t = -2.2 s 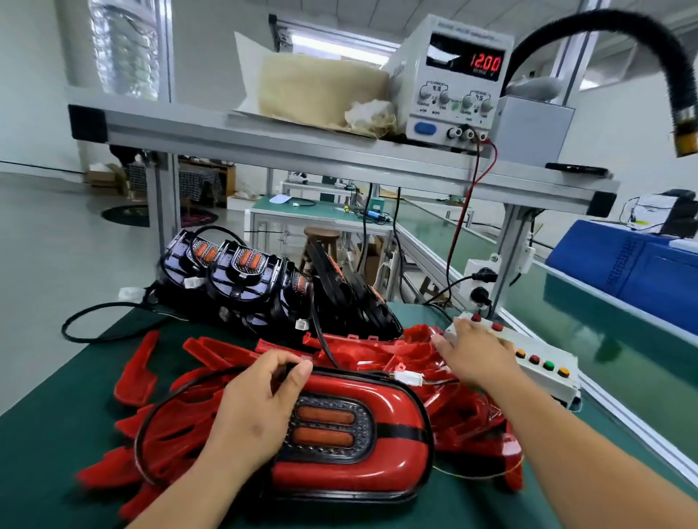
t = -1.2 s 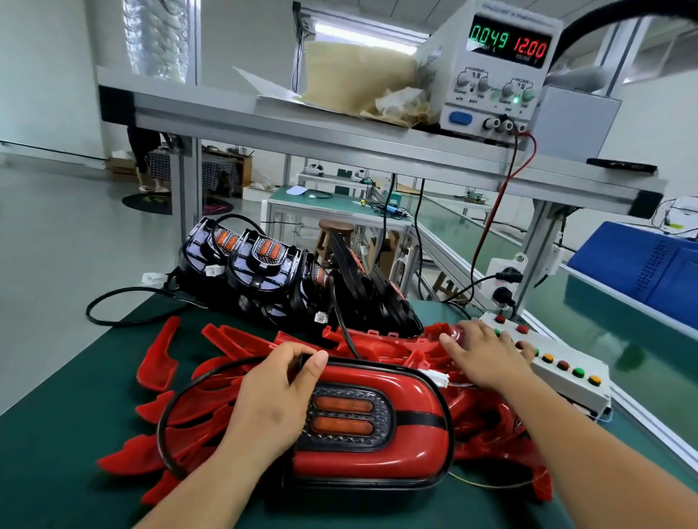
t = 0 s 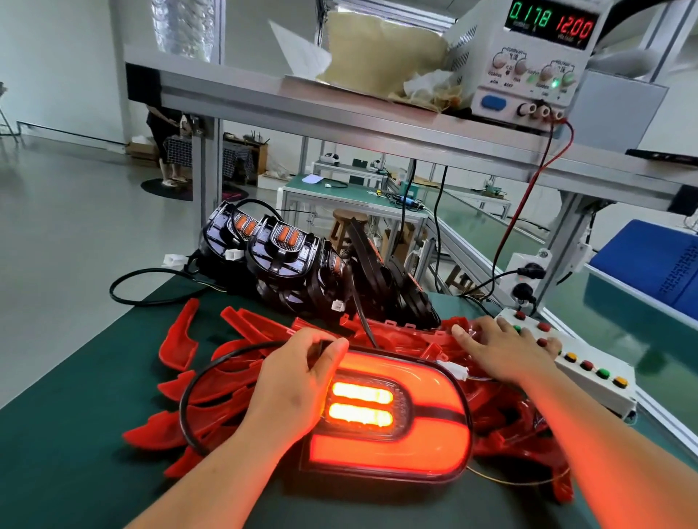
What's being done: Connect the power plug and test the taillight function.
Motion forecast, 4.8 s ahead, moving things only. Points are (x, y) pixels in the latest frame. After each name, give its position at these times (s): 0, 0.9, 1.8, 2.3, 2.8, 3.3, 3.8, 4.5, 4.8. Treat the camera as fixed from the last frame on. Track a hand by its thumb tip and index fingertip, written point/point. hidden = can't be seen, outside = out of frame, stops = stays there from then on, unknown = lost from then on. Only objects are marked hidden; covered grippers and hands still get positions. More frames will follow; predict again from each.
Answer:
right hand: (453, 324)/(470, 324) (530, 360)/(563, 363) (500, 344)/(528, 341) (491, 344)/(523, 342) (491, 344)/(521, 346) (477, 334)/(502, 330) (470, 332)/(491, 335) (471, 331)/(491, 352) (463, 336)/(474, 356)

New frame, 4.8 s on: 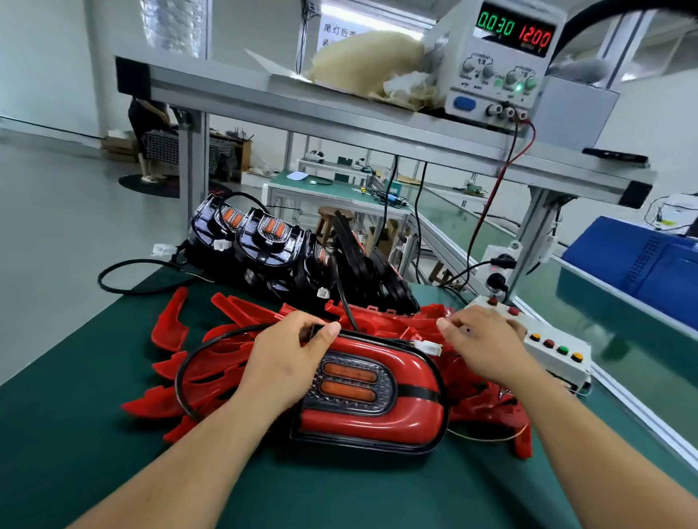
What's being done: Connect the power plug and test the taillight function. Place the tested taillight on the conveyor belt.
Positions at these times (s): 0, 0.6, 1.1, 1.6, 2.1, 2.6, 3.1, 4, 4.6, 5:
red taillight with cable: (365, 390) (366, 398) (370, 404) (370, 404) (370, 404) (366, 398) (358, 386) (389, 216) (358, 252) (383, 241)
white test plug with colored wires: (434, 349) (439, 332) (438, 328) (434, 322) (432, 327) (483, 346) stops
left hand: (335, 322)/(330, 327) (337, 327)/(321, 322) (426, 329)/(435, 308) (431, 324)/(418, 321) (411, 329)/(420, 299) (257, 274)/(275, 259) (253, 304)/(271, 295) (293, 276)/(307, 255) (390, 339)/(400, 321) (344, 304)/(366, 306)
right hand: (438, 317)/(447, 335) (430, 325)/(436, 325) (429, 330)/(427, 317) (431, 329)/(428, 324) (423, 335)/(426, 309) (383, 382)/(381, 337) (385, 367)/(385, 327) (417, 212)/(409, 225) (381, 249)/(372, 266) (399, 253)/(395, 255)

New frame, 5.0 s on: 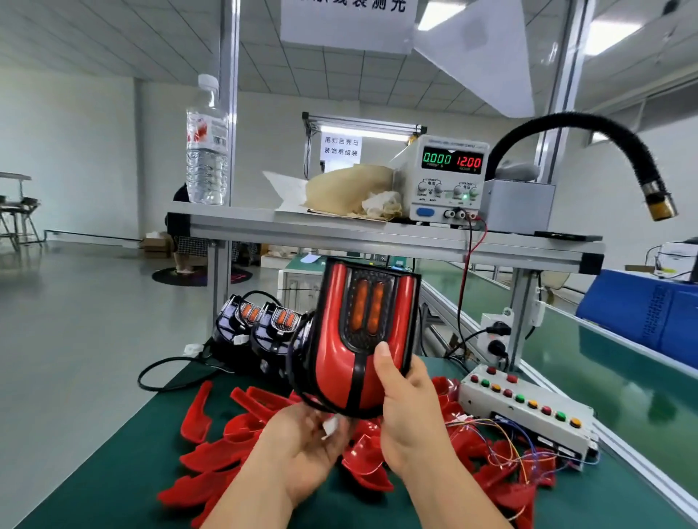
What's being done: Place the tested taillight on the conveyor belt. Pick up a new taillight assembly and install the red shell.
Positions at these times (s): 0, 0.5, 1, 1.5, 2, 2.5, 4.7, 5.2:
red taillight with cable: (363, 333) (596, 385) outside (669, 376) (669, 354) outside hidden hidden
left hand: (335, 389)/(356, 389) (547, 391)/(554, 385) (669, 410)/(684, 414) (677, 389)/(666, 378) (633, 379)/(644, 375) outside unknown
right hand: (372, 345)/(375, 343) (649, 406)/(626, 389) outside (694, 417)/(675, 408) outside outside unknown

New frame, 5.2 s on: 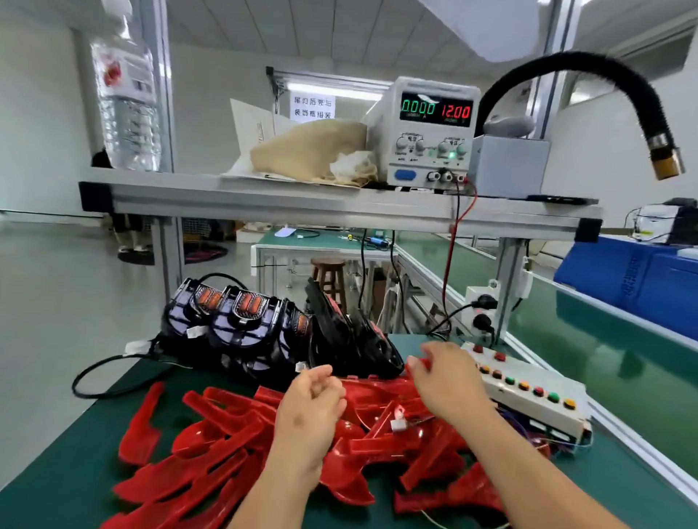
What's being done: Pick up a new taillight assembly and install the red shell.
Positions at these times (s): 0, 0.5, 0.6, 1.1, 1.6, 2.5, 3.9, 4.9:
black taillight assembly: (375, 349) (370, 343) (370, 341) (379, 305) (382, 475) (365, 507) (353, 448) (366, 426)
red plastic shell piece: hidden hidden hidden hidden hidden (419, 390) (383, 473) (385, 461)
left hand: (338, 383)/(334, 367) (346, 374)/(339, 351) (345, 374)/(339, 351) (338, 376)/(344, 356) (313, 363)/(366, 393) (324, 436)/(329, 432) (303, 400)/(315, 402) (317, 382)/(308, 366)
right hand: (411, 351)/(421, 352) (386, 332)/(392, 346) (383, 340)/(392, 353) (398, 310)/(405, 333) (444, 483)/(438, 474) (436, 378)/(429, 387) (412, 411)/(412, 424) (418, 412)/(414, 391)

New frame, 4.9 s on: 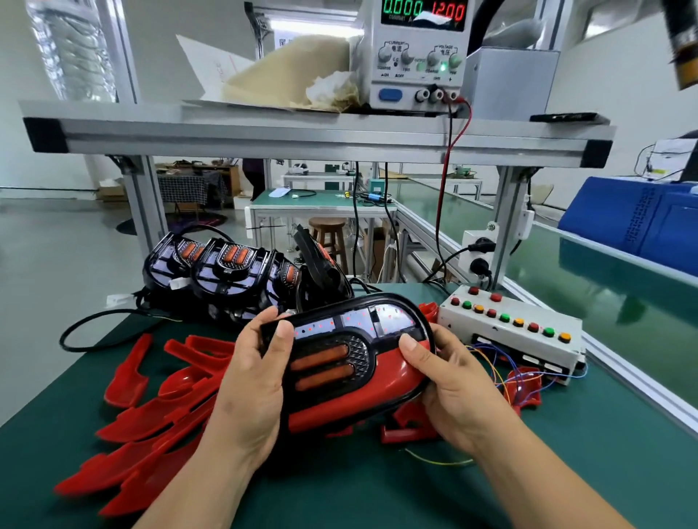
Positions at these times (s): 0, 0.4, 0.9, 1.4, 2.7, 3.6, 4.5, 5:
black taillight assembly: (349, 363) (360, 330) (361, 331) (361, 330) (384, 313) (380, 319) (410, 295) (361, 324)
red plastic shell piece: (365, 393) (366, 366) (366, 368) (367, 366) (401, 333) (391, 344) (414, 323) (377, 349)
red plastic shell piece: hidden hidden hidden hidden (215, 382) (257, 326) (263, 345) hidden
left hand: (292, 318)/(287, 306) (325, 357)/(320, 323) (329, 361)/(324, 323) (324, 358)/(328, 329) (207, 393)/(209, 377) (223, 285)/(242, 275) (259, 330)/(277, 319) (309, 323)/(328, 319)
right hand: (399, 343)/(397, 325) (406, 338)/(397, 311) (409, 349)/(399, 312) (406, 341)/(402, 311) (459, 308)/(420, 317) (444, 315)/(409, 316) (467, 307)/(444, 296) (438, 312)/(400, 314)

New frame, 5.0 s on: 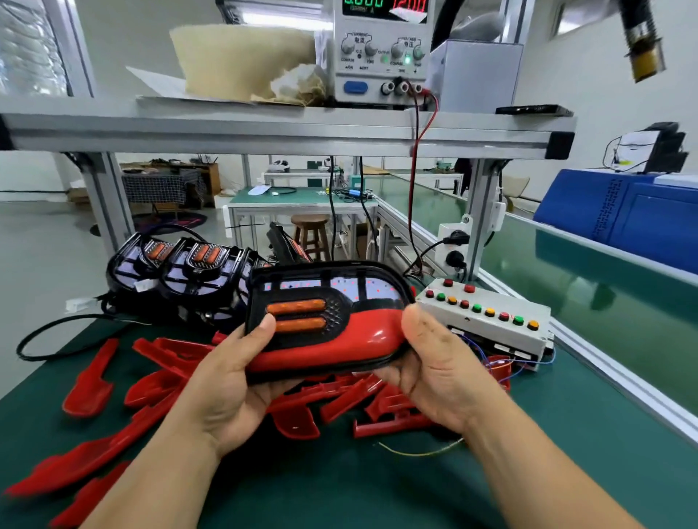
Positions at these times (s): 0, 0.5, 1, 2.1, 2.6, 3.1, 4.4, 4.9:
black taillight assembly: (327, 319) (290, 300) (295, 312) (245, 286) (305, 319) (340, 341) (330, 361) (332, 363)
red plastic shell piece: (344, 344) (311, 314) (315, 331) (271, 297) (327, 345) (353, 375) (351, 396) (355, 397)
red plastic shell piece: (398, 425) (432, 420) (445, 384) (404, 436) stops
red plastic shell piece: (305, 396) (305, 396) (305, 396) (277, 387) (387, 287) (362, 303) (345, 322) (347, 323)
left hand: (274, 320)/(295, 315) (238, 309)/(260, 302) (234, 310)/(262, 302) (183, 299)/(218, 294) (255, 319)/(259, 288) (295, 337)/(292, 287) (277, 319)/(288, 299) (281, 327)/(288, 309)
right hand: (401, 303)/(368, 308) (463, 426)/(455, 405) (478, 355)/(480, 363) (304, 404)/(309, 406) (434, 295)/(416, 290) (413, 301)/(403, 314) (389, 320)/(379, 302) (388, 318)/(375, 313)

